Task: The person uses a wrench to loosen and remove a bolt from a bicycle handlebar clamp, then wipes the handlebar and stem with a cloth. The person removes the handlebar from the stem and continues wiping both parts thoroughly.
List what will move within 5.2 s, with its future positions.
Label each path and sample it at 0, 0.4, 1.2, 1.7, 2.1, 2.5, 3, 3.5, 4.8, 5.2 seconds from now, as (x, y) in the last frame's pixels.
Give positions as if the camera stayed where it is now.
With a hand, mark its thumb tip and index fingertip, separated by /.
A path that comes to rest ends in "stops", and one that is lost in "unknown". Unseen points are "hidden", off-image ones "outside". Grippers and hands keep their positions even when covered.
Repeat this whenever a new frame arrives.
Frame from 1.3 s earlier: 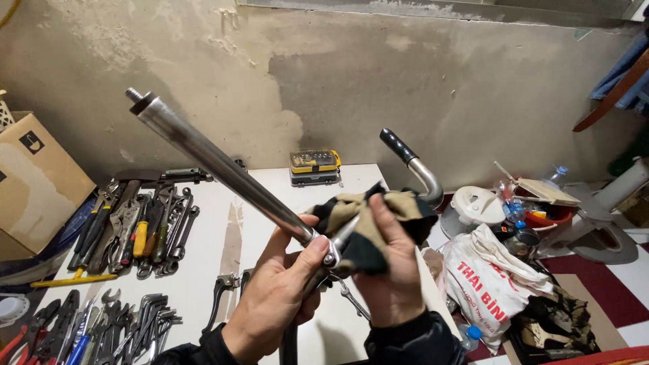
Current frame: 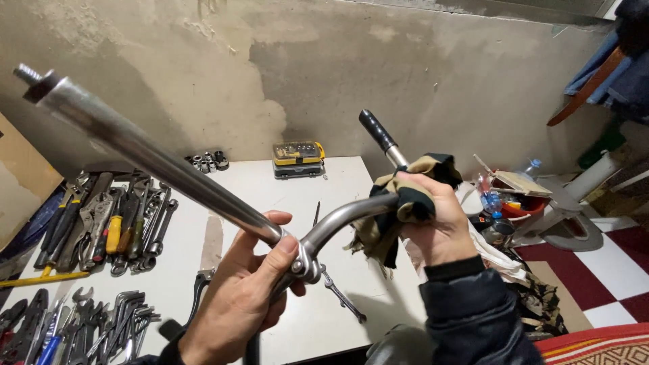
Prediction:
metal bicycle handlebar with stem and black grips: (307, 259) (312, 273) (301, 276) (304, 274) (287, 268) (296, 274) (278, 266) (276, 259) (278, 281) (277, 274)
black and tan striped cloth: (404, 203) (405, 185) (395, 203) (391, 199) (383, 214) (395, 206) (406, 203) (398, 223) (385, 202) (387, 211)
left hand: (290, 238)/(295, 221) (305, 259)/(306, 244) (303, 259)/(307, 260) (306, 255)/(308, 261) (289, 246)/(294, 246) (300, 260)/(305, 259) (271, 242)/(281, 241) (265, 237)/(275, 235) (285, 263)/(288, 264) (273, 251)/(281, 250)
right hand: (401, 173)/(389, 178) (388, 192)/(397, 184) (386, 184)/(403, 170) (386, 196)/(392, 200) (402, 183)/(391, 189) (380, 199)/(386, 193) (422, 168)/(411, 174) (403, 190)/(391, 199) (375, 199)/(378, 198) (419, 179)/(405, 185)

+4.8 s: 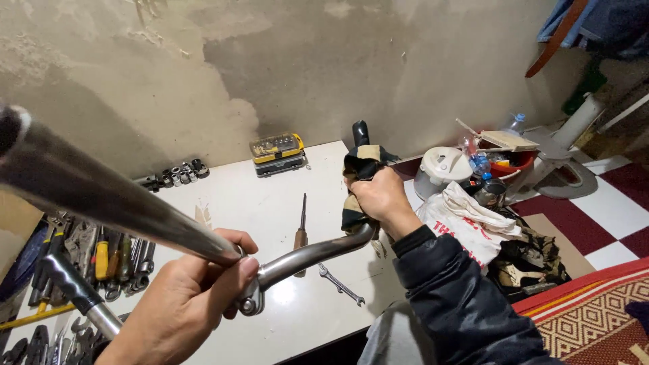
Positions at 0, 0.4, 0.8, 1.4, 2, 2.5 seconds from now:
metal bicycle handlebar with stem and black grips: (259, 281) (252, 275) (256, 266) (262, 276) (257, 270) (260, 270)
black and tan striped cloth: (362, 185) (361, 194) (365, 218) (373, 205) (378, 186) (370, 228)
left hand: (253, 264)/(260, 263) (240, 254)/(250, 251) (242, 247)/(251, 243) (252, 261)/(259, 261) (243, 251)/(252, 243) (244, 252)/(254, 243)
right hand: (351, 183)/(355, 182) (388, 156)/(375, 165) (367, 189)/(355, 199) (353, 203)/(359, 194) (377, 161)/(377, 162) (368, 202)/(359, 204)

